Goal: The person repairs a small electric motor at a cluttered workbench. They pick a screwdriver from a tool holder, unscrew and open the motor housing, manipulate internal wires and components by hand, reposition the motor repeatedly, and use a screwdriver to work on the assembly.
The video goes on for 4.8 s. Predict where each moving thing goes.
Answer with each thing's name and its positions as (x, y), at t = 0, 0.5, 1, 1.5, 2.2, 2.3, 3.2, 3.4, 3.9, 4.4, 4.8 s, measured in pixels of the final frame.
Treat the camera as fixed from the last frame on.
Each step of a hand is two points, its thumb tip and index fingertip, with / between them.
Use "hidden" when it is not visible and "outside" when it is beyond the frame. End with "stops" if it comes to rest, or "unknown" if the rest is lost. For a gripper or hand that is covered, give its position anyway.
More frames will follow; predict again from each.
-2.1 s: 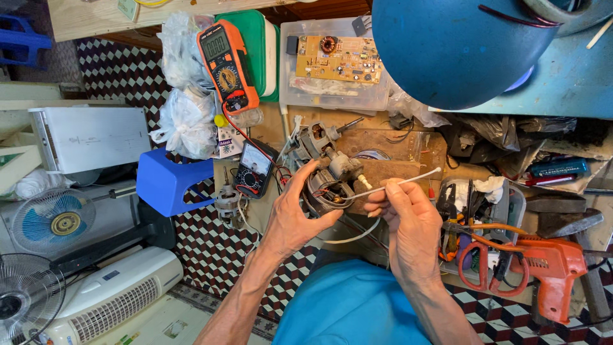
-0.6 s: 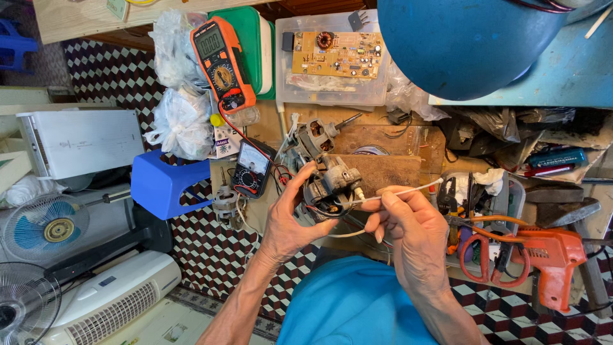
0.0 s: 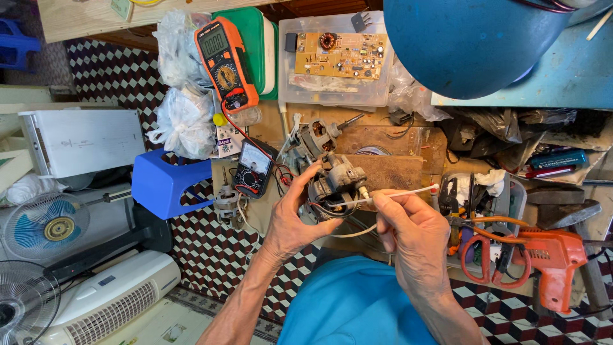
white cable tie: (393, 196) (386, 194) (384, 193) (371, 214) (375, 216) (377, 215) (374, 217) (378, 223) (385, 215) (369, 224) (377, 223)
left hand: (339, 222)/(319, 164) (342, 221)/(324, 165) (344, 220)/(325, 163) (345, 219)/(325, 163) (345, 218)/(323, 162) (345, 217)/(322, 161) (349, 221)/(327, 166) (348, 218)/(326, 164) (347, 219)/(327, 165) (351, 219)/(330, 165) (353, 219)/(322, 157)
right hand: (384, 200)/(376, 197) (378, 196)/(373, 196) (373, 197)/(368, 197) (356, 213)/(361, 203) (346, 214)/(348, 202) (346, 213)/(348, 201) (346, 214)/(347, 204) (346, 215)/(348, 203) (350, 213)/(352, 202) (346, 215)/(346, 204) (348, 214)/(352, 203)

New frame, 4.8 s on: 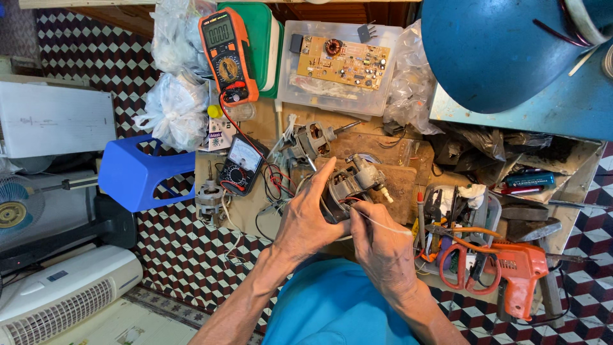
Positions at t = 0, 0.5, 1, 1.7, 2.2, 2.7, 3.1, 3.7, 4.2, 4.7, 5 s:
grey fan motor with gearbox and white knob: (350, 186) (351, 186) (346, 180) (388, 168) (368, 189) (333, 208) (334, 224) (293, 235) (292, 241) (326, 233) (311, 216)
white cable tie: (379, 224) (373, 222) (315, 164) (344, 143) (316, 160) (295, 197) (309, 220) (262, 217) (265, 228) (316, 210) (297, 194)
red-handled scissors: (469, 266) (469, 266) (469, 266) (469, 266) (469, 266) (469, 266) (466, 269) (493, 268) (491, 258) stops
metal tweezers: hidden hidden hidden hidden hidden hidden hidden hidden (430, 305) (484, 329) outside
left hand: (353, 220)/(330, 158) (353, 219)/(331, 157) (346, 214)/(323, 147) (378, 196)/(377, 137) (355, 226)/(349, 166) (336, 242)/(315, 183) (336, 260)/(316, 202) (298, 266)/(278, 217) (292, 276)/(273, 224) (329, 265)/(308, 205) (317, 253)/(293, 194)
right hand: (351, 214)/(357, 204) (352, 212)/(356, 204) (390, 214)/(406, 191) (376, 207)/(395, 161) (359, 235)/(379, 176) (512, 316)/(539, 301) (464, 309)/(515, 304) (470, 322)/(492, 317) (429, 314)/(434, 312) outside outside

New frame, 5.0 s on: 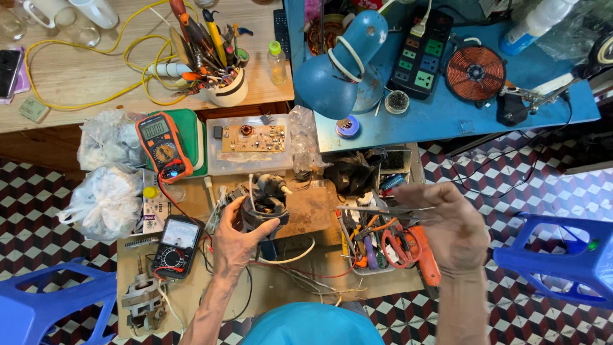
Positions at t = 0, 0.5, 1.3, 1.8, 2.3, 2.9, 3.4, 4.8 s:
grey fan motor with gearbox and white knob: (264, 205) (264, 193) (272, 178) (266, 138) (289, 134) (287, 149) stops
white cable tie: (252, 192) (250, 181) (258, 177) (256, 148) (277, 147) (278, 160) (280, 162) (281, 165)
metal tweezers: (374, 210) (345, 185) (320, 189) (293, 161) (300, 147) (296, 157) (296, 158) (293, 161)
left hand: (275, 224)/(248, 198) (274, 211)/(249, 188) (281, 195)/(256, 169) (278, 156)/(248, 128) (300, 150)/(275, 123) (295, 164)/(273, 136) stops
right hand: (456, 197)/(422, 193) (378, 167)/(348, 179) (311, 191)/(310, 181) (300, 172)/(295, 173) (305, 157)/(297, 166) (300, 164)/(293, 173) stops

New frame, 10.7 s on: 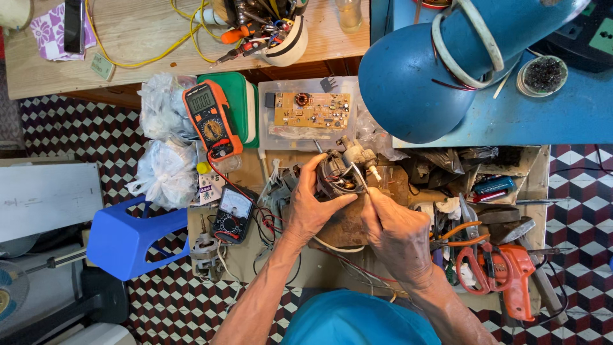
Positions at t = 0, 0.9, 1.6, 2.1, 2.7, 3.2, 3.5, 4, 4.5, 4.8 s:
grey fan motor with gearbox and white knob: (343, 172) (338, 226) (336, 246) (339, 244) (340, 242) (349, 240) (352, 243) (356, 240) (361, 232) (361, 225)
white cable tie: (343, 172) (366, 226) (364, 237) (363, 243) (363, 243) (363, 243) (373, 243) (378, 243) (377, 237) (372, 233)
metal tweezers: (360, 179) (430, 239) hidden hidden hidden hidden hidden hidden hidden hidden
left hand: (353, 198)/(326, 154) (347, 253)/(318, 206) (349, 269)/(321, 227) (349, 267)/(323, 223) (353, 269)/(325, 219) (358, 256)/(346, 238) (357, 253)/(348, 240) (362, 257)/(351, 246) (364, 252)/(360, 245) (363, 252)/(361, 245)
right hand: (366, 201)/(368, 190) (424, 256)/(428, 242) (339, 259)/(342, 247) (363, 241)/(365, 233) (370, 239)/(367, 232) (369, 250)/(368, 235) (373, 255)/(374, 244) (369, 263)/(372, 253) (381, 258)/(380, 246) (388, 235)/(386, 226)

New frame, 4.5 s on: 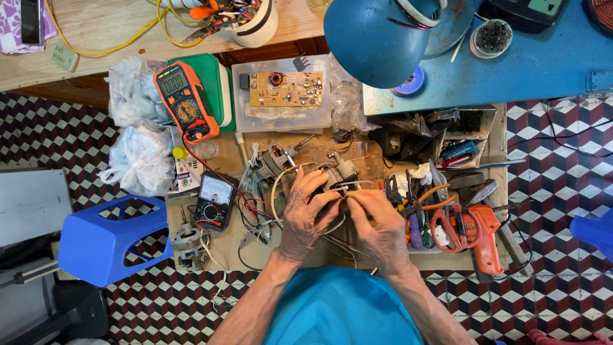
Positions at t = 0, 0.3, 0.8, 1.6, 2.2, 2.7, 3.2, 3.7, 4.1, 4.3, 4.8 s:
grey fan motor with gearbox and white knob: (334, 181) (335, 176) (336, 178) (332, 177) (327, 182) (316, 188) stops
white cable tie: (350, 184) (345, 185) (343, 188) (341, 183) (338, 185) (327, 184) (325, 186) stops
left hand: (338, 201)/(334, 192) (338, 202)/(335, 193) (338, 203)/(336, 196) (337, 204)/(336, 196) (332, 194)/(330, 184) (320, 192)/(317, 184) (318, 194)/(313, 187) (320, 195)/(316, 188) (321, 195)/(316, 187) (319, 196)/(316, 187) (315, 197)/(315, 189)
right hand: (354, 203)/(352, 192) (361, 186)/(359, 179) (355, 176)/(350, 173) (350, 185)/(346, 179) (351, 179)/(347, 175) (334, 188)/(336, 178) (333, 190)/(335, 185) (333, 193)/(336, 187) (329, 195)/(330, 193) (330, 196)/(329, 189) (325, 198)/(326, 187)

